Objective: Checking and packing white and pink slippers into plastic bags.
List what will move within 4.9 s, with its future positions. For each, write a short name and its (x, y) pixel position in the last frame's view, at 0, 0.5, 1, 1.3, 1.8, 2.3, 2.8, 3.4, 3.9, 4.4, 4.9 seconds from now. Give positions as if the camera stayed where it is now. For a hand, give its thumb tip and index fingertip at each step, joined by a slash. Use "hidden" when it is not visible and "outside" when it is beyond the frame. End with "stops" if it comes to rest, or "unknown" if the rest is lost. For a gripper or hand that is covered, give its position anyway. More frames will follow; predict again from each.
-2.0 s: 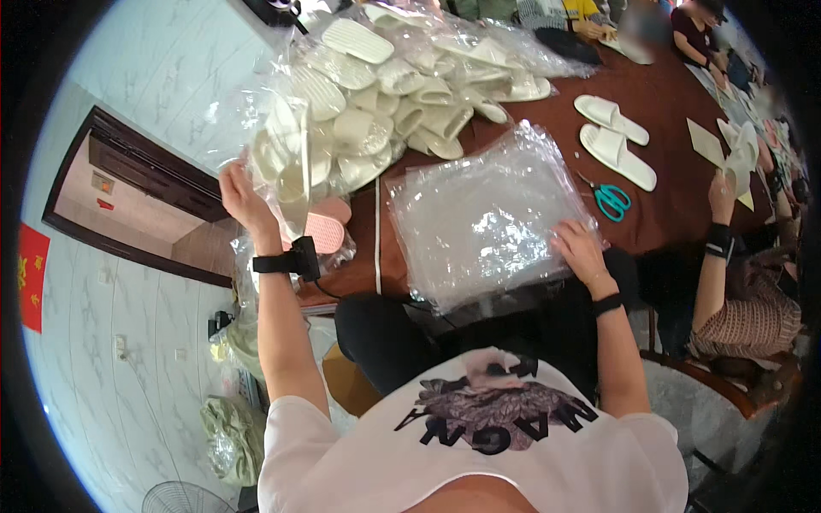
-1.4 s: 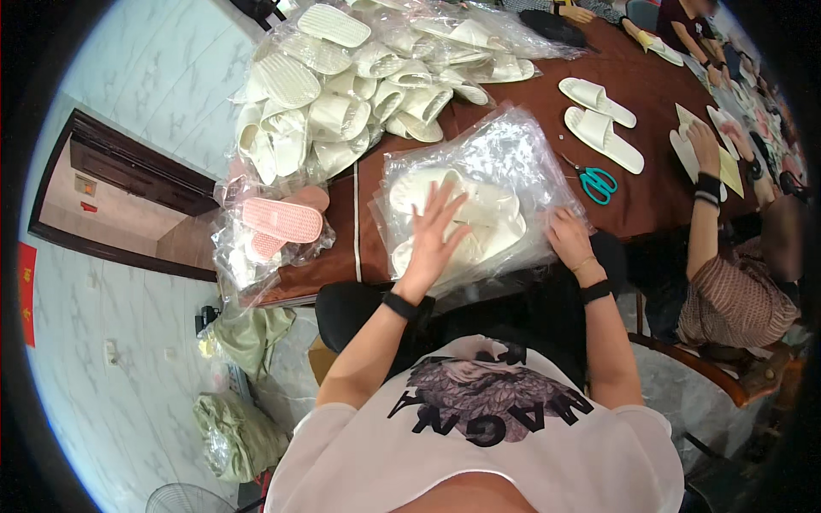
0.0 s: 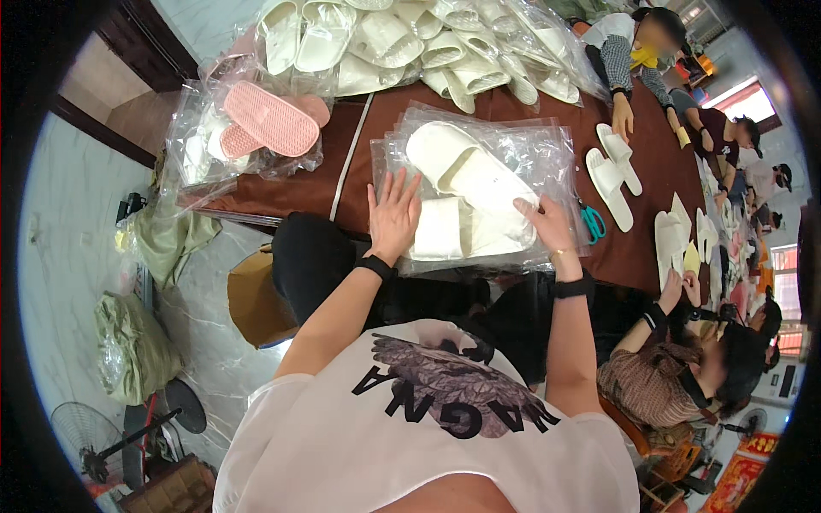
white slipper: (471, 167) (546, 174) (486, 162) (491, 161) (475, 174) (512, 168) (567, 177) (508, 159) (486, 172) stops
white slipper: (468, 231) (524, 226) (472, 219) (476, 217) (468, 233) (497, 221) (561, 234) (490, 226) (479, 233) stops
teal-handled scissors: (589, 218) (589, 218) (589, 218) (589, 218) (589, 218) (589, 218) (589, 218) (589, 218) (589, 218) (573, 216) (520, 204)
clear plastic bag: (481, 199) (520, 197) (476, 195) (480, 194) (470, 200) (480, 199) (468, 192) stops
left hand: (415, 201)/(417, 176) (420, 204)/(420, 178) (401, 208)/(394, 210) (388, 216)/(381, 214) (399, 160)/(404, 141) (401, 161)/(396, 136) (425, 235)/(417, 182) (422, 236)/(408, 179) (423, 211)/(439, 196) (428, 197)/(431, 191) (432, 180)/(437, 172)
right hand: (516, 208)/(525, 201) (586, 218)/(582, 211) (537, 199)/(531, 193) (544, 196)/(537, 191) (522, 188)/(516, 180) (563, 197)/(558, 189) (616, 200)/(611, 192) (557, 206)/(551, 196) (592, 205)/(597, 193) (572, 218)/(582, 208) (533, 218)/(524, 190)

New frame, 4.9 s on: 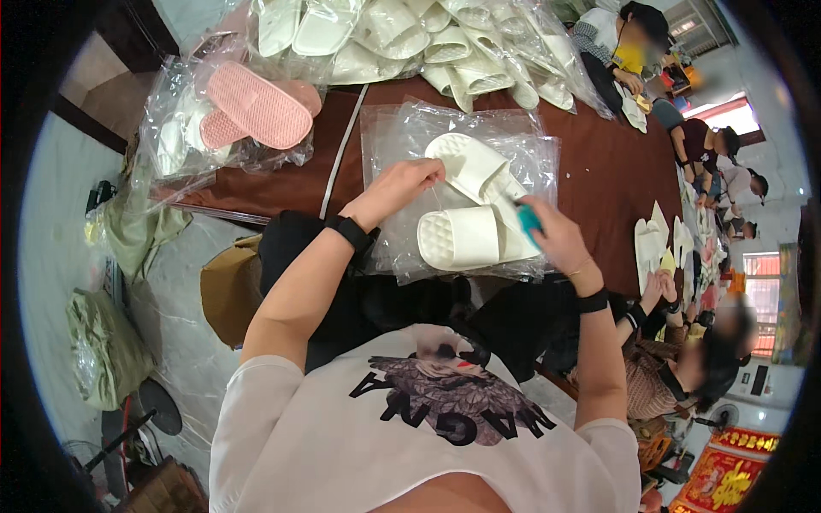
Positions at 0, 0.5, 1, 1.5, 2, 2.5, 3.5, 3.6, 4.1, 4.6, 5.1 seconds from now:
white slipper: (477, 172) (477, 172) (477, 172) (477, 172) (477, 172) (477, 172) (485, 203) (500, 200) (620, 192) (622, 200) (622, 200)
white slipper: (472, 239) (472, 239) (472, 239) (472, 239) (472, 232) (483, 253) (477, 185) (494, 175) (629, 168) (624, 187) (624, 187)
pink slipper: (227, 127) (227, 127) (227, 127) (227, 127) (227, 127) (227, 127) (227, 127) (227, 127) (227, 127) (227, 127) (288, 105)
teal-handled scissors: (523, 215) (473, 223) (564, 210) (572, 215) stops
left hand: (432, 183)/(438, 175) (442, 186)/(450, 175) (270, 129)/(267, 118) (204, 301)/(201, 300) (203, 296)/(199, 287) (422, 168)/(430, 160) (427, 186)/(438, 160) (419, 181)/(422, 155) (422, 183)/(428, 162) (408, 169)/(414, 156) (261, 120)/(231, 126)
right hand: (531, 227)/(525, 200) (483, 233)/(480, 207) (559, 212)/(565, 189) (563, 202)/(561, 196) (496, 219)/(502, 213) (511, 232)/(503, 231) (507, 209)/(506, 195) (520, 212)/(521, 196) (629, 188)/(633, 174) (473, 237)/(477, 209) (486, 238)/(490, 213)

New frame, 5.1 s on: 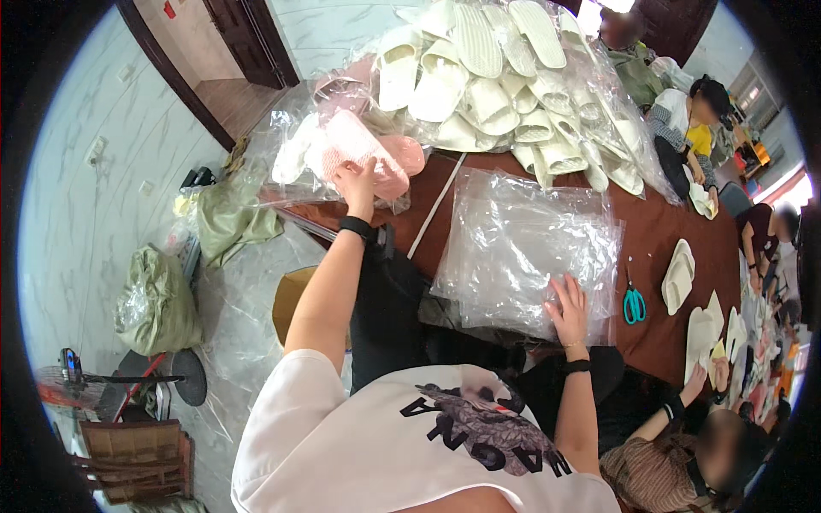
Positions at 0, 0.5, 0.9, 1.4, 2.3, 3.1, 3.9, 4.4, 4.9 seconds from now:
pink slipper: (366, 151) (337, 148) (426, 131) (520, 307) (516, 310) (532, 293) (608, 287) (544, 266) (549, 268)
pink slipper: (398, 154) (380, 165) (452, 201) (520, 269) (523, 269) (558, 257) (647, 275) (571, 241) (580, 250)
clear plastic bag: (366, 160) (356, 168) (426, 182) (528, 289) (532, 300) (555, 292) (536, 262) (532, 261) (539, 263)
left hand: (373, 160)/(347, 159) (346, 185)/(344, 168) (359, 171)/(361, 167) (482, 262)/(481, 236) (479, 256)/(481, 232) (457, 251)/(463, 253) (434, 251)/(441, 243) (447, 270)/(447, 254) (464, 231)/(499, 228)
right hand: (547, 305)/(554, 283) (547, 304)/(554, 282) (561, 298)/(568, 278) (582, 285)/(587, 274) (557, 308)/(569, 288) (574, 308)/(579, 292) (637, 317)/(638, 311) (588, 299)/(597, 269) (582, 290)/(588, 282)

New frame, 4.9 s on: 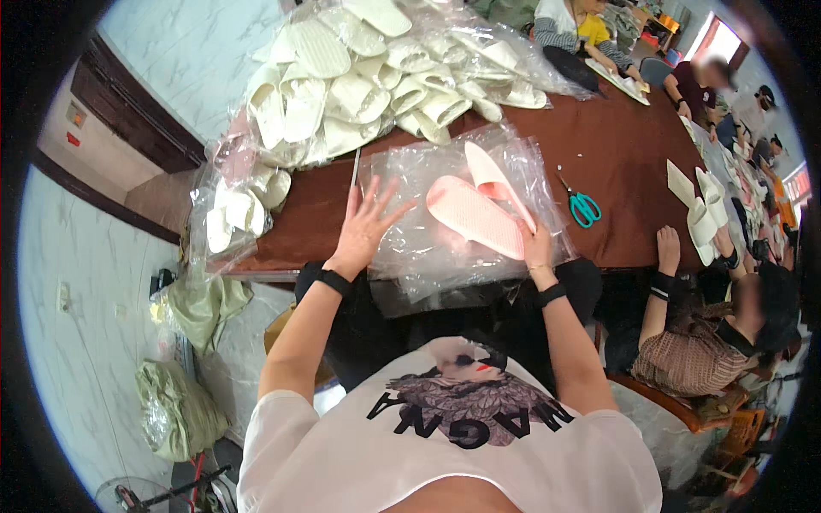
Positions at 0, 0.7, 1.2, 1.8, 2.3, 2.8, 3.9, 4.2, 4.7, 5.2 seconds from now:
pink slipper: (475, 215) (604, 149) (476, 219) (456, 200) (456, 200) (456, 200) (547, 169) (538, 160) (481, 164) (474, 191)
pink slipper: (498, 183) (668, 165) (507, 185) (492, 184) (492, 184) (492, 184) (519, 199) (515, 196) (400, 212) (431, 215)
clear plastic bag: (452, 215) (476, 211) (458, 213) (442, 213) (452, 213) stops
left hand: (376, 222)/(405, 203) (372, 182)/(383, 190) (393, 236)/(378, 224) (393, 260)/(372, 240) (403, 283)/(384, 260) (387, 275)/(378, 253) (416, 260)/(410, 237) (412, 257)/(407, 238) (446, 211)/(432, 182) (438, 230)/(439, 227)
right hand: (518, 219)/(523, 209) (638, 209)/(635, 195) (523, 227)/(528, 214) (513, 198)/(521, 175) (380, 172)/(383, 167) (397, 187)/(397, 181) (568, 201)/(553, 197) (570, 182)/(554, 183) (523, 185)/(498, 196) (578, 203)/(578, 198)

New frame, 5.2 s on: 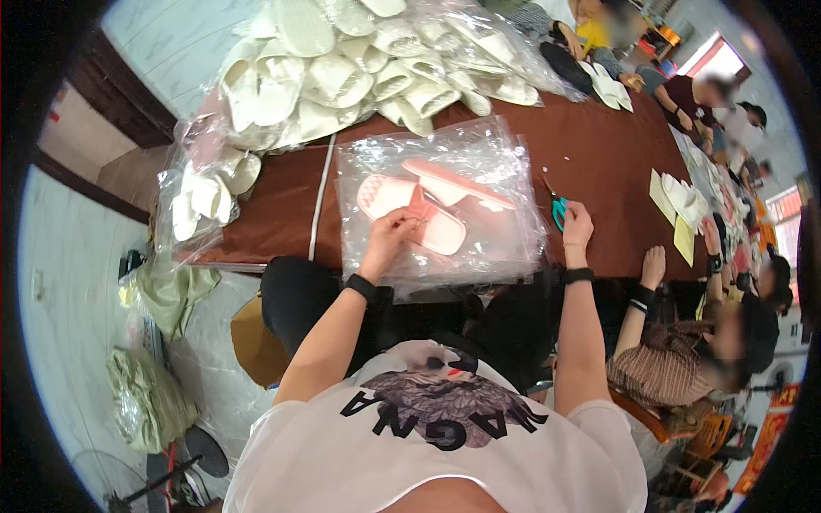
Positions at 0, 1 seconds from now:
teal-handled scissors: (558, 205) (452, 252)
right hand: (563, 209)/(564, 203) (458, 240)/(445, 266)

